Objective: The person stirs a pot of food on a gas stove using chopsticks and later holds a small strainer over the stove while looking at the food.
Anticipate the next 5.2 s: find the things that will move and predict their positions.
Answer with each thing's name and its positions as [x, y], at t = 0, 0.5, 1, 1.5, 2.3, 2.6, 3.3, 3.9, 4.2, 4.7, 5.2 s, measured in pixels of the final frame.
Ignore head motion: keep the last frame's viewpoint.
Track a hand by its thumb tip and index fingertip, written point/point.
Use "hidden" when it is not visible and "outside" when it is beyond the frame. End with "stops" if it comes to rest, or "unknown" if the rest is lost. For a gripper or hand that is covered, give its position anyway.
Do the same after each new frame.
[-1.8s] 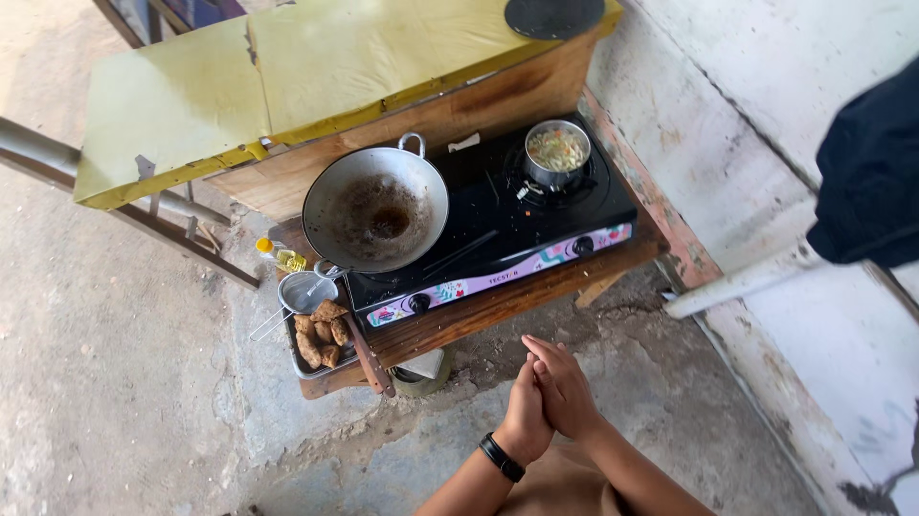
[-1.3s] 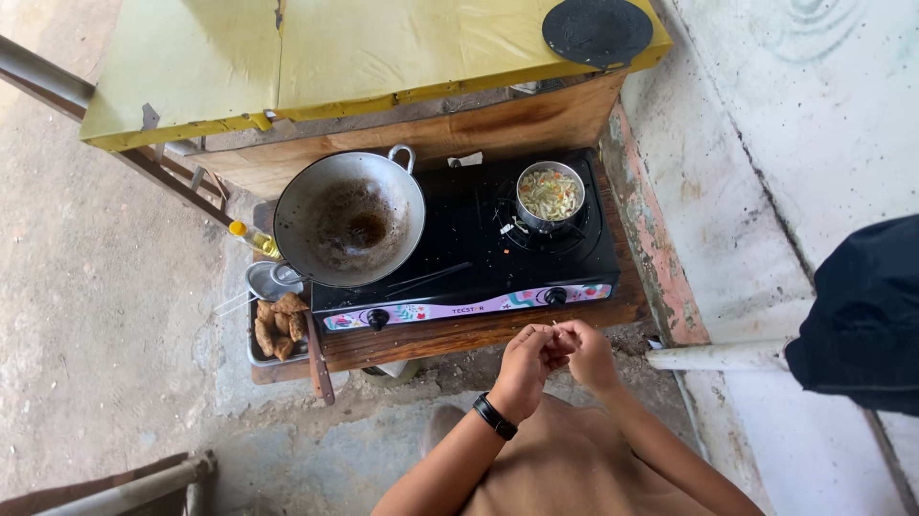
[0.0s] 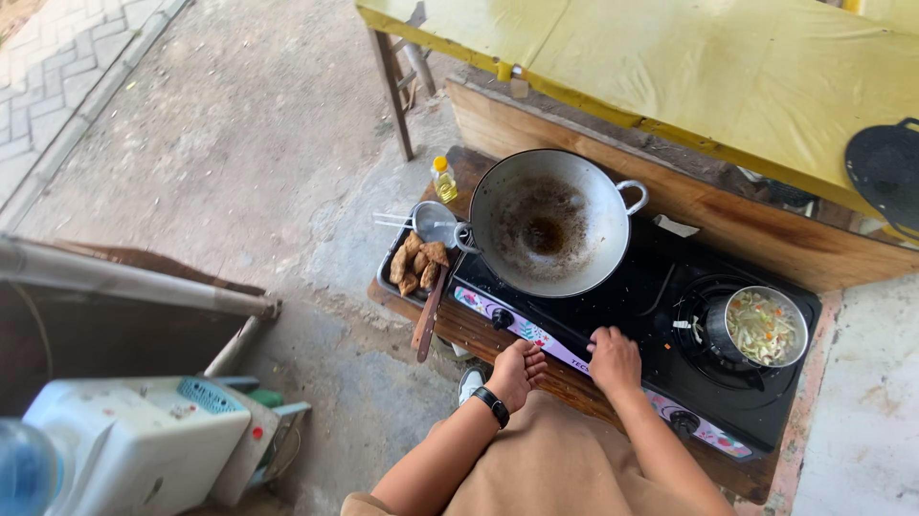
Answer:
pair of black chopsticks: [572, 331] [583, 376] [713, 406] [842, 350] [841, 347] [846, 347] [849, 381] [870, 379] [849, 416] [827, 414] [829, 392]
left hand: [530, 340]/[537, 349] [606, 374]/[623, 403] [723, 396]/[730, 413] [710, 401]/[719, 404] [697, 406]/[702, 414] [694, 412]/[696, 418] [700, 418]/[706, 426] [704, 417]/[711, 427] [709, 421]/[715, 432] stops
right hand: [590, 342]/[592, 336] [612, 418]/[608, 412] [746, 420]/[733, 408] [838, 343]/[847, 336] [839, 337]/[840, 335] [840, 334]/[844, 332] [851, 368]/[852, 373] [884, 372]/[878, 372] [861, 416]/[861, 414] [821, 411]/[831, 406] [853, 381]/[841, 382]

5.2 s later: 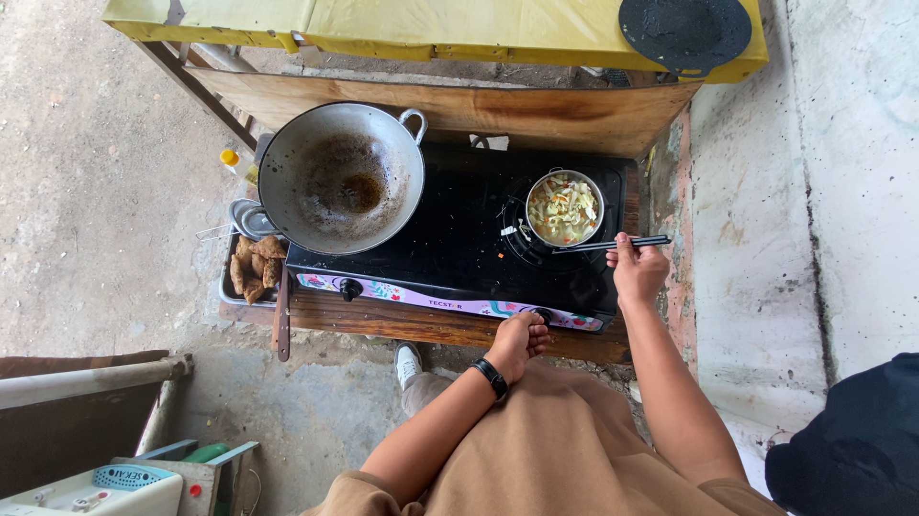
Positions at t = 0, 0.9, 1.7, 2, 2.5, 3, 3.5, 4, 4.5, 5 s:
pair of black chopsticks: [612, 245] [615, 228] [614, 225] [618, 224] [612, 211] [607, 203] [621, 215] [645, 233] [480, 283] [422, 282]
left hand: [534, 316]/[541, 324] [534, 316]/[539, 324] [535, 315]/[539, 324] [536, 314]/[539, 323] [533, 312]/[536, 321] [528, 307]/[533, 314] [530, 305]/[533, 314] [531, 310]/[535, 316] [464, 275]/[476, 279] [408, 265]/[416, 270]
right hand: [621, 227]/[617, 232] [623, 207]/[621, 217] [617, 205]/[619, 220] [620, 208]/[626, 219] [603, 200]/[604, 199] [599, 197]/[602, 197] [602, 205]/[603, 206] [653, 231]/[652, 226] [467, 299]/[460, 270] [397, 306]/[402, 278]

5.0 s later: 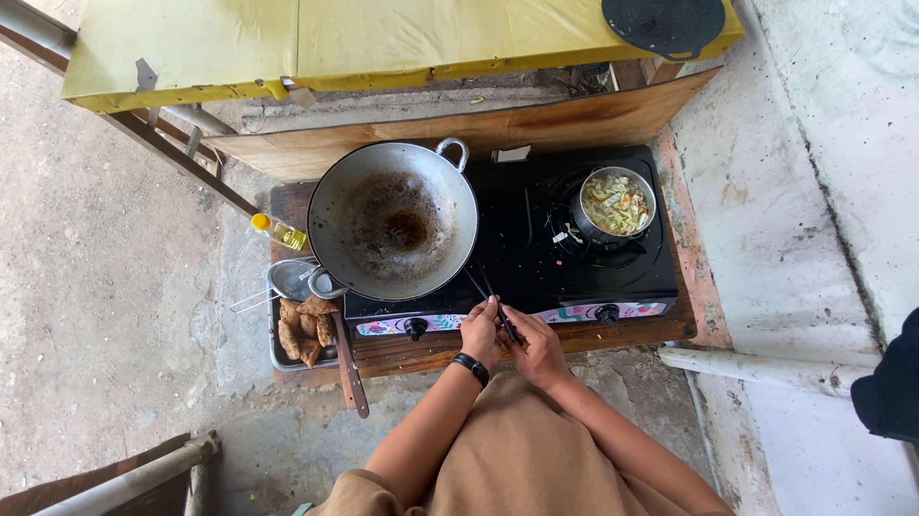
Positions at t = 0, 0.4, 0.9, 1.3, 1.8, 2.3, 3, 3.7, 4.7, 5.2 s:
pair of black chopsticks: [494, 304] [491, 296] [481, 291] [477, 286] [483, 274] [478, 265] stops
left hand: [492, 291]/[498, 294] [488, 289]/[497, 288] [490, 296]/[477, 282] [488, 296]/[479, 282] [489, 290]/[474, 275] [521, 288]/[499, 272] [619, 363]/[603, 363] outside [233, 454]/[240, 440] [216, 365]/[196, 334]
right hand: [505, 334]/[505, 306] [501, 317]/[500, 308] [486, 312]/[486, 304] [478, 307]/[491, 292] [488, 289]/[494, 279] [512, 298]/[510, 291] [533, 356]/[530, 366] outside [254, 425]/[247, 425] [264, 404]/[261, 406]

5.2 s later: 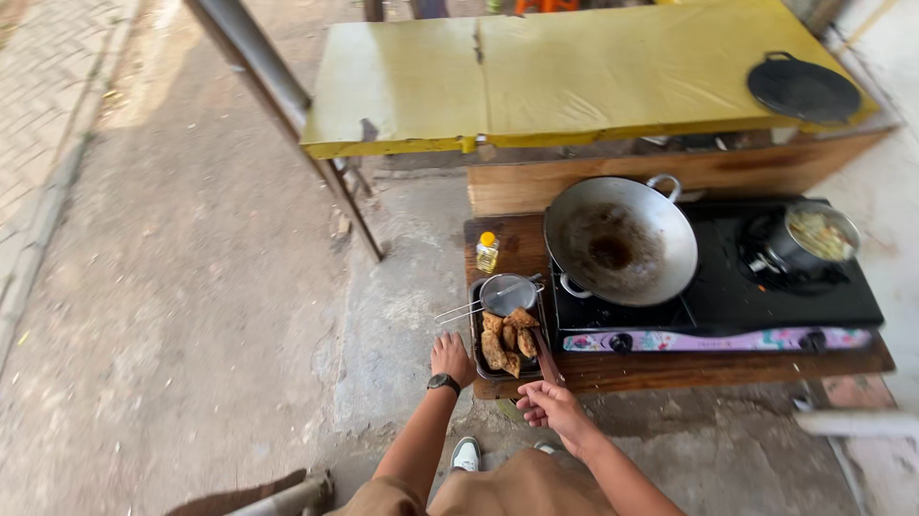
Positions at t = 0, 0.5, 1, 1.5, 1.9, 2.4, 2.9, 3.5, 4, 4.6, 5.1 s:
small metal mesh strainer: [508, 295] [508, 295] [497, 292] [507, 308] [615, 381] [673, 384] [691, 399] [727, 430] [747, 401] [701, 304] [652, 272]
black stove knob: [814, 341] [814, 341] [814, 341] [814, 341] [814, 341] [814, 341] [814, 341] [814, 341] [837, 337] [834, 334] [856, 335]
left hand: [473, 354]/[454, 325] [467, 322]/[458, 308] [464, 323]/[454, 326] [493, 361]/[487, 369] [581, 431]/[575, 433] [680, 456]/[671, 463] [712, 483]/[700, 492] outside [838, 492]/[837, 506] [772, 373]/[770, 387] [695, 336]/[691, 347]
right hand: [529, 389]/[519, 394] [538, 427]/[526, 427] [533, 433]/[522, 434] [531, 439]/[519, 439] [583, 446]/[569, 444] [716, 454]/[701, 454] [786, 416]/[773, 420] [849, 390]/[866, 345] [847, 375]/[867, 322] [836, 330]/[856, 328] [759, 310]/[759, 301]

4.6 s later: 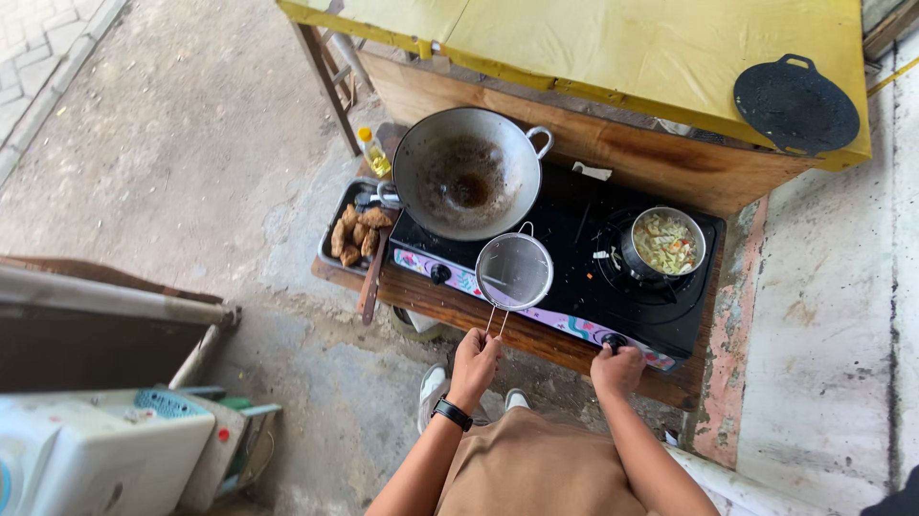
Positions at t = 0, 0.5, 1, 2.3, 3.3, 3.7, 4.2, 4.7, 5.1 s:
pair of black chopsticks: [572, 244] [572, 244] [524, 277] [604, 300] [607, 310] [645, 324] [634, 325] [622, 323] [624, 328]
small metal mesh strainer: [514, 271] [471, 216] [469, 209] [549, 233] [552, 213] [553, 215] [550, 218] [551, 229] [550, 234]
left hand: [497, 336]/[492, 347] [445, 278]/[438, 285] [434, 264]/[427, 268] [525, 297]/[516, 301] [510, 262]/[502, 264] [506, 265]/[500, 266] [504, 267]/[497, 268] [504, 275]/[496, 276] [503, 279]/[496, 280]
right hand: [603, 335]/[623, 342] [526, 283]/[528, 274] [493, 268]/[485, 263] [600, 274]/[614, 265] [604, 270]/[611, 275] [648, 283]/[646, 283] [640, 284]/[637, 284] [621, 282]/[620, 284] [631, 290]/[626, 293]

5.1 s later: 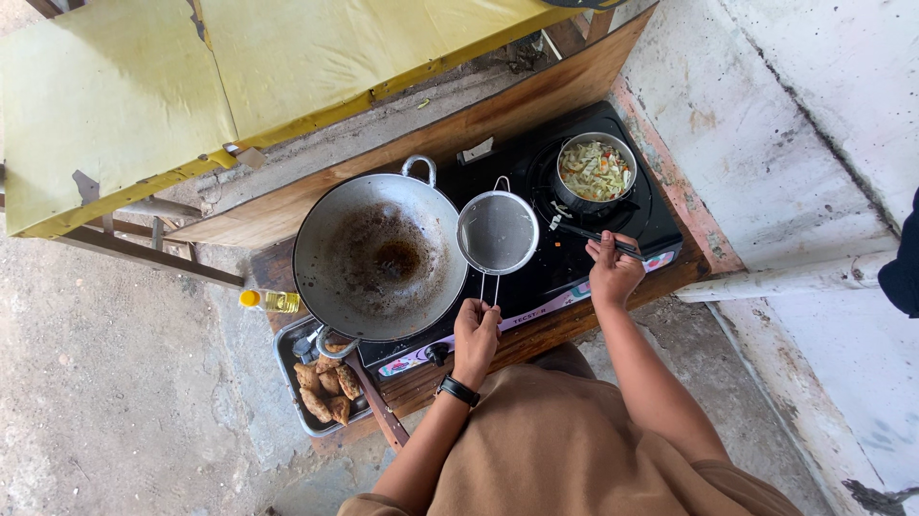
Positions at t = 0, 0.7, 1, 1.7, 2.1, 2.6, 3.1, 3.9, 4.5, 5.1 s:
pair of black chopsticks: [599, 239] [591, 237] [598, 241] [611, 247] [727, 225] [588, 229] [596, 226] [594, 238] [711, 242] [642, 231]
pale green cabbage scrap: [563, 211] [563, 211] [563, 211] [563, 211] [563, 211] [563, 211] [563, 211] [553, 218] [662, 189] hidden
right hand: [607, 225]/[602, 229] [597, 228]/[595, 228] [613, 224]/[605, 229] [629, 237]/[618, 245] [755, 224]/[738, 223] [584, 227]/[587, 220] [604, 209]/[600, 211] [634, 233]/[620, 238] [740, 241]/[720, 238] [655, 222]/[645, 223]

